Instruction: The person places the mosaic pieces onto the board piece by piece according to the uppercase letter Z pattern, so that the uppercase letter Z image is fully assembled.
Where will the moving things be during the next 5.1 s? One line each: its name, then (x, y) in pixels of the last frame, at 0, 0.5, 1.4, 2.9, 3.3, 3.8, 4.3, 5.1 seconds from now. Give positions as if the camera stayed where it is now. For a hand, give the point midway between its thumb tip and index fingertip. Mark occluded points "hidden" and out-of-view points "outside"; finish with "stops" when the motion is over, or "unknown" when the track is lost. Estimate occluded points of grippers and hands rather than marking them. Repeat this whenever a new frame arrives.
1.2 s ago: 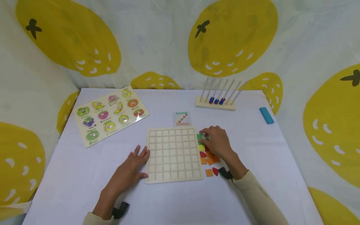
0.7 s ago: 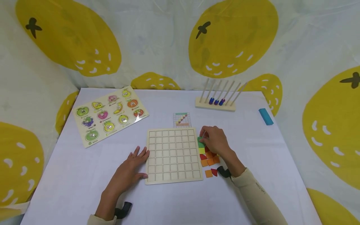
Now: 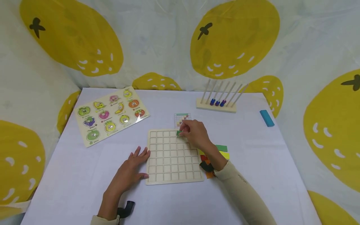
green square tile: (179, 133) (162, 134) stops
green square tile: (201, 144) (201, 144) hidden (200, 144) (183, 137) (167, 135) stops
right hand: (183, 133) (166, 133) (171, 134) (203, 143) (188, 137) (171, 134) (169, 133) (189, 137)

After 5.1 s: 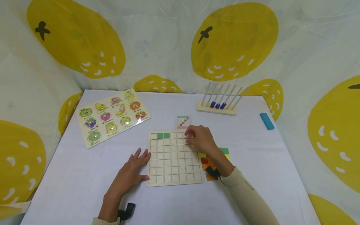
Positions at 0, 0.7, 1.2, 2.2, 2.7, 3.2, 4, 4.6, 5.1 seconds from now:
green square tile: (207, 147) (207, 148) (202, 143) (173, 136) stops
green square tile: (221, 150) (221, 150) (221, 150) (221, 150) (221, 150) (220, 149) (218, 148) (192, 137) (179, 136)
right hand: (189, 139) (212, 149) (207, 143) (178, 135) (180, 135) (206, 139) (223, 147) (197, 137) (185, 135)

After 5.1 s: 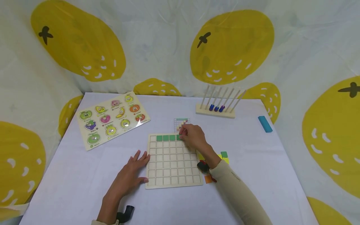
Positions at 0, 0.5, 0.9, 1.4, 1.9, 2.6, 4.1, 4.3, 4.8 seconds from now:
green square tile: (224, 154) (224, 154) (224, 154) (224, 154) (224, 153) (200, 142) (184, 137) stops
right hand: (184, 137) (186, 138) (205, 142) (224, 153) (226, 153) (203, 140) (189, 136) (191, 136) (208, 148)

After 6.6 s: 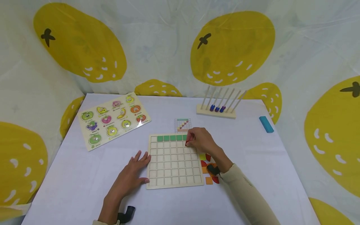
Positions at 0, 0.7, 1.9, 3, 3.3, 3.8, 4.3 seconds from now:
yellow square tile: hidden hidden (202, 144) (178, 144) stops
right hand: (191, 144) (192, 143) (207, 143) (184, 144) (188, 144) (207, 152) (211, 153)

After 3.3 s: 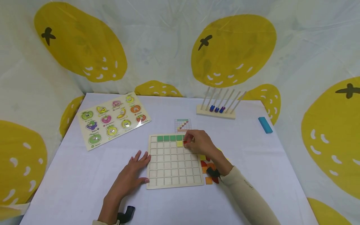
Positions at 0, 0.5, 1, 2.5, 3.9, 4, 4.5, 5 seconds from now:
red quarter-circle tile: (208, 157) (208, 157) (207, 151) (186, 149) (179, 150) stops
right hand: (189, 144) (207, 152) (210, 153) (189, 149) (185, 149) (188, 148) (215, 149) (219, 152)

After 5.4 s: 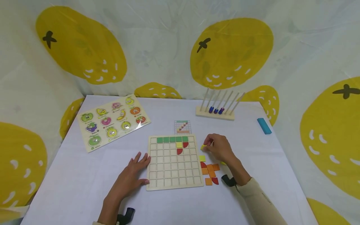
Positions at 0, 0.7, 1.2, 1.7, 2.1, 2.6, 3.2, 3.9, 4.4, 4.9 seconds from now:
yellow square tile: (203, 148) (175, 150) stops
red quarter-circle tile: (203, 165) (203, 165) (203, 165) (203, 165) (203, 165) (203, 164) (204, 164) (190, 156) (176, 158) (173, 158)
right hand: (208, 147) (179, 150) (176, 152) (191, 149) (206, 159) (207, 167) (206, 166) (195, 157) (180, 157) (176, 159)

